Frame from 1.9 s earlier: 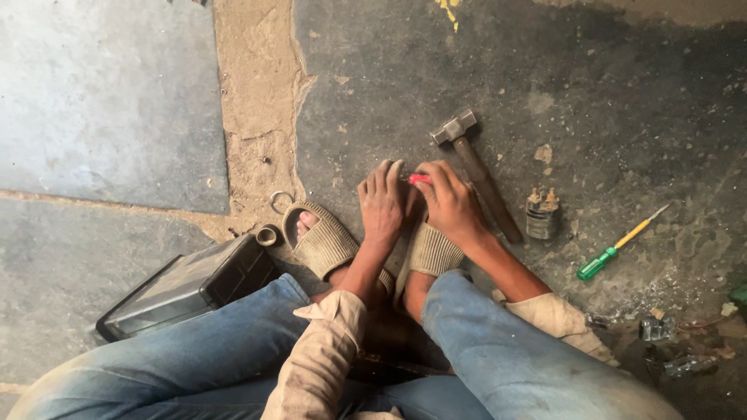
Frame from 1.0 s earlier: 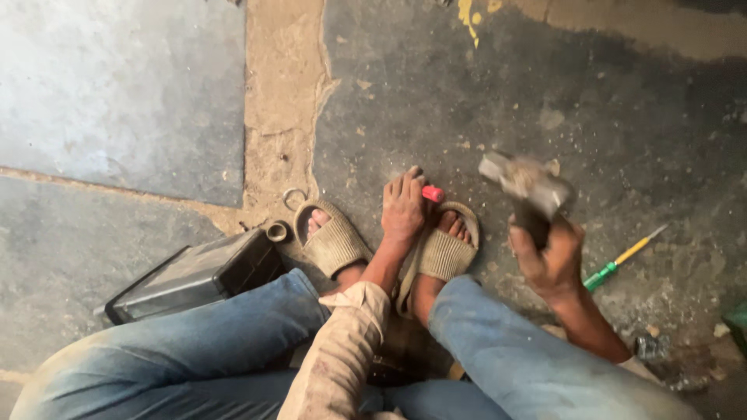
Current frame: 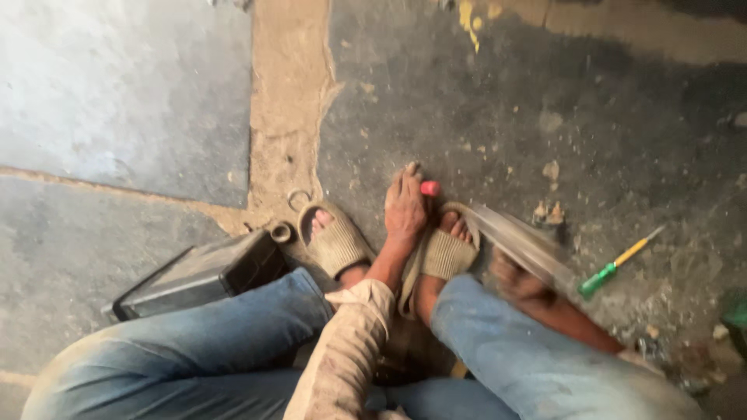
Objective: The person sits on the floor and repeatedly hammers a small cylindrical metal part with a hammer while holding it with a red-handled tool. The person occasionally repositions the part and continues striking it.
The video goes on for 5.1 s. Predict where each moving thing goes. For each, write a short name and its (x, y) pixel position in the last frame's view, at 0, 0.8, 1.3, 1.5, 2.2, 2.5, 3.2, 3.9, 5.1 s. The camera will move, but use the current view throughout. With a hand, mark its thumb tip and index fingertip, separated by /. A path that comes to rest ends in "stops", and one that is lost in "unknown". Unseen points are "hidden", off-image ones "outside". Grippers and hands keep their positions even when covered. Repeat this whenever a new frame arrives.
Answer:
wooden-handled hammer: (525, 254) (487, 147) (487, 147) (487, 147) (487, 147) (487, 147) (456, 204) (616, 289) (478, 162)
red-handled screwdriver: (427, 188) (449, 170) (445, 193) (439, 192) (421, 184) (410, 182) (413, 188) (419, 184) (419, 175)
dark cylindrical metal part: (417, 183) (416, 192) (413, 203) (407, 197) (403, 185) stops
left hand: (425, 187)/(420, 166) (437, 187)/(413, 169) (434, 211)/(405, 184) (429, 203)/(396, 174) (417, 193)/(415, 170) (412, 191)/(409, 171) (413, 188)/(415, 170) (413, 184)/(415, 164) (418, 183)/(411, 154)
right hand: (489, 250)/(501, 234) (458, 153)/(456, 152) (454, 191)/(455, 184) (447, 193)/(447, 185) (415, 185)/(421, 168) (444, 185)/(478, 161) (448, 223)/(469, 212) (507, 260)/(518, 240) (418, 176)/(418, 166)

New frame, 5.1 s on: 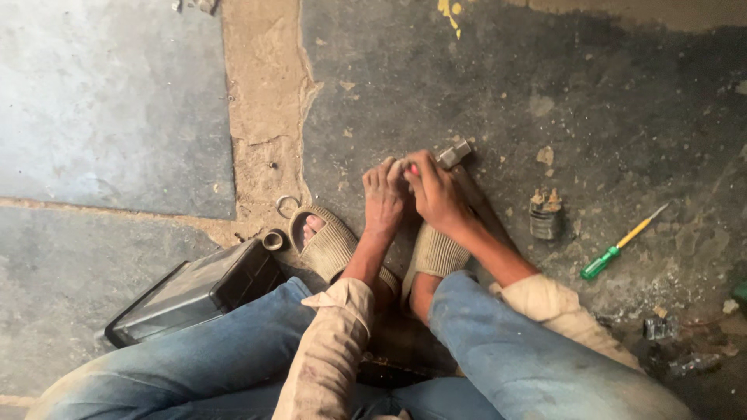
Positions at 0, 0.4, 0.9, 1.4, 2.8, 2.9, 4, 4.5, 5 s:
wooden-handled hammer: (462, 173) (462, 173) (462, 173) (462, 173) (459, 171) (462, 165) (517, 182) (581, 244) (477, 161)
red-handled screwdriver: (412, 169) (411, 146) (428, 137) (436, 159) (403, 169) (403, 168) (409, 167) (411, 168) (415, 174)
dark cylindrical metal part: (399, 177) (398, 170) (395, 171) (399, 175) (392, 161) (394, 160) (398, 161) (399, 163) (402, 167)
right hand: (411, 171)/(411, 160) (411, 120)/(413, 118) (438, 95)/(433, 98) (446, 159)/(447, 148) (457, 190)/(475, 177) (463, 178)/(472, 171) (488, 218)/(501, 203) (512, 240)/(506, 219) (463, 184)/(490, 161)

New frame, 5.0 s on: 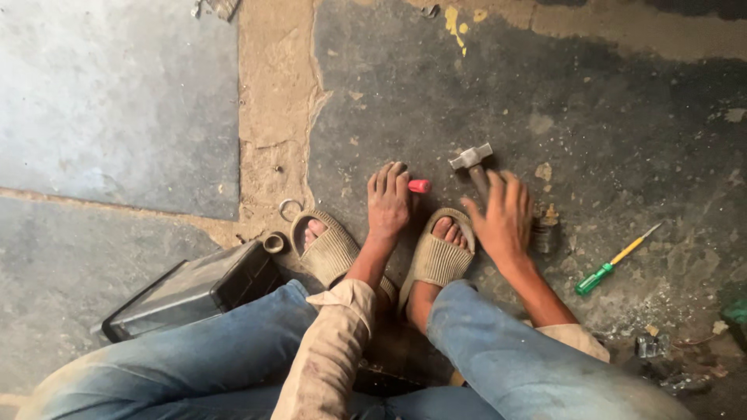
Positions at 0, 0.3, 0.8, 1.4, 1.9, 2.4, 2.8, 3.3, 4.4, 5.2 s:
red-handled screwdriver: (417, 186) (425, 180) (429, 193) (439, 185) (508, 160) (508, 160) (508, 160) (508, 160) (502, 153) (430, 192)
dark cylindrical metal part: (404, 178) (403, 189) (396, 197) (393, 196) (390, 197) (408, 214) (410, 213) (424, 220) (390, 198) (396, 194)
thin curved metal strip: hidden hidden hidden hidden hidden (419, 196) (425, 193) hidden (506, 91) (506, 91)
left hand: (417, 185)/(409, 164) (403, 187)/(406, 163) (413, 192)/(389, 174) (414, 190)/(385, 170) (412, 192)/(374, 172) (431, 219)/(396, 185) (432, 219)/(394, 183) (447, 230)/(414, 193) (416, 200)/(374, 172) (415, 199)/(385, 169)
right hand: (463, 198)/(491, 176) (429, 174)/(431, 165) (429, 199)/(438, 186) (445, 198)/(452, 184) (451, 194)/(457, 182) (411, 198)/(411, 202) (415, 201)/(415, 198) (430, 196)/(430, 207) (504, 152)/(509, 142) (433, 200)/(440, 188)

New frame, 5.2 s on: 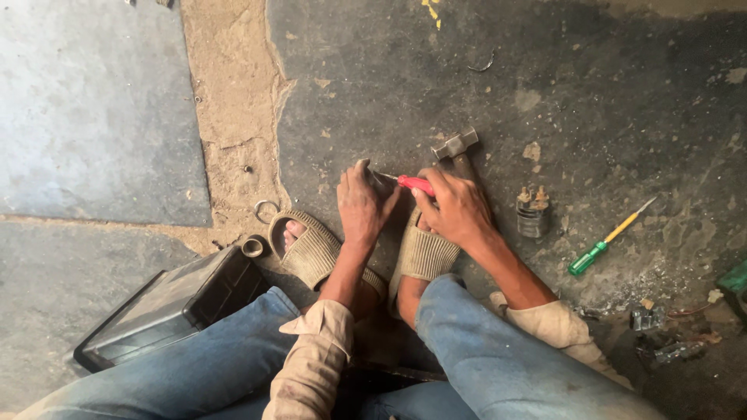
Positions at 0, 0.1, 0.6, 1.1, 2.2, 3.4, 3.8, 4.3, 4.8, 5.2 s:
wooden-handled hammer: (465, 167) (465, 167) (465, 167) (465, 167) (465, 167) (467, 164) (444, 202) (429, 193) (437, 188) (429, 179)
red-handled screwdriver: (410, 183) (410, 181) (404, 177) (398, 176) (388, 178) (391, 179) (391, 176) (390, 181) (383, 173) (376, 170)
left hand: (398, 187)/(363, 159) (398, 188)/(363, 159) (398, 184)/(387, 153) (393, 185)/(378, 154) (385, 184)/(372, 153) (390, 180)/(390, 163) (390, 178)/(388, 160) (385, 175)/(386, 156) (385, 168)/(379, 157) (380, 169)/(375, 156)
right hand: (415, 191)/(421, 177) (415, 189)/(422, 176) (396, 181)/(416, 174) (390, 182)/(411, 173) (380, 186)/(399, 173) (460, 179)/(477, 168) (447, 223)/(461, 198) (437, 218)/(453, 203) (438, 212)/(455, 197) (431, 207)/(449, 188)

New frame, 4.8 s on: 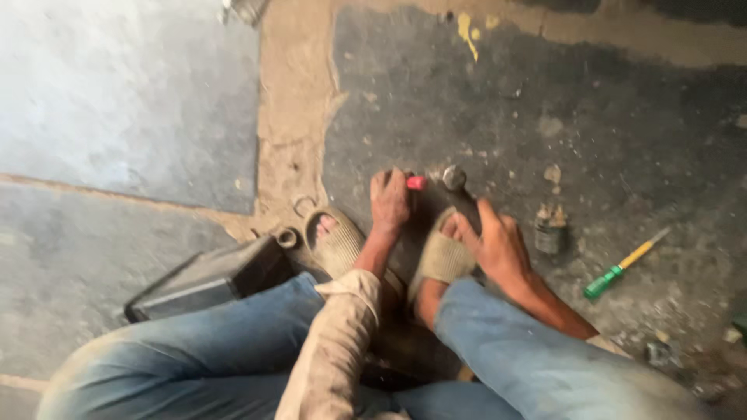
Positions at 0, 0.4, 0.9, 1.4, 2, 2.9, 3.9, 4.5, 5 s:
wooden-handled hammer: (463, 198) (457, 189) (475, 172) (475, 172) (475, 172) (507, 221) (449, 193) (470, 169) (470, 169)
right hand: (461, 223)/(478, 211) (455, 217)/(473, 202) (415, 198)/(424, 168) (442, 180)/(444, 165) (410, 188)/(409, 171) (477, 237)/(481, 226) (449, 218)/(466, 208) (411, 184)/(408, 173) (442, 180)/(439, 173)

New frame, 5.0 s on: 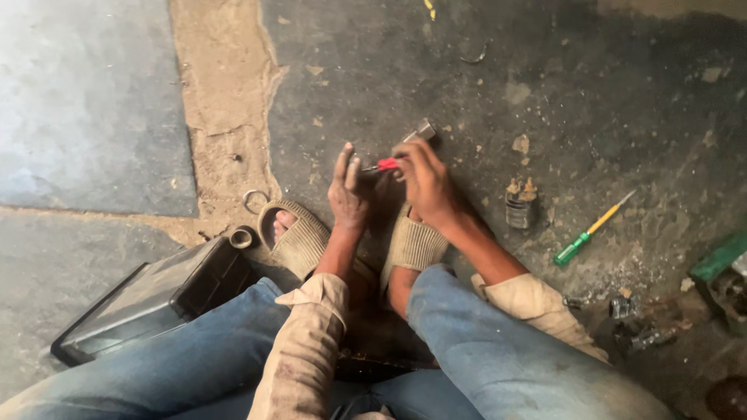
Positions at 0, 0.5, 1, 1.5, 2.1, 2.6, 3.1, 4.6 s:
wooden-handled hammer: (427, 142) (427, 142) (430, 155) (396, 185) (438, 179) (448, 154) (441, 159) (441, 159)
red-handled screwdriver: (385, 165) (375, 167) (367, 169) (370, 167) (374, 165) (374, 165) (376, 157) (357, 164)
dark cylindrical metal part: (366, 182) (363, 172) (360, 163) (361, 160) (363, 157) (364, 157) (368, 173) hidden
left hand: (385, 164)/(357, 151) (363, 160)/(357, 144) (368, 160)/(361, 153) (372, 157)/(366, 146) (372, 155)/(364, 147) (378, 158)/(366, 148) (373, 157)/(361, 137) (363, 155)/(354, 136)
right hand: (403, 160)/(399, 153) (355, 174)/(355, 158) (429, 165)/(444, 152) (404, 198)/(423, 189) (448, 203)/(457, 189) (442, 171)/(464, 166) (368, 156)/(372, 142) (356, 169)/(357, 149)

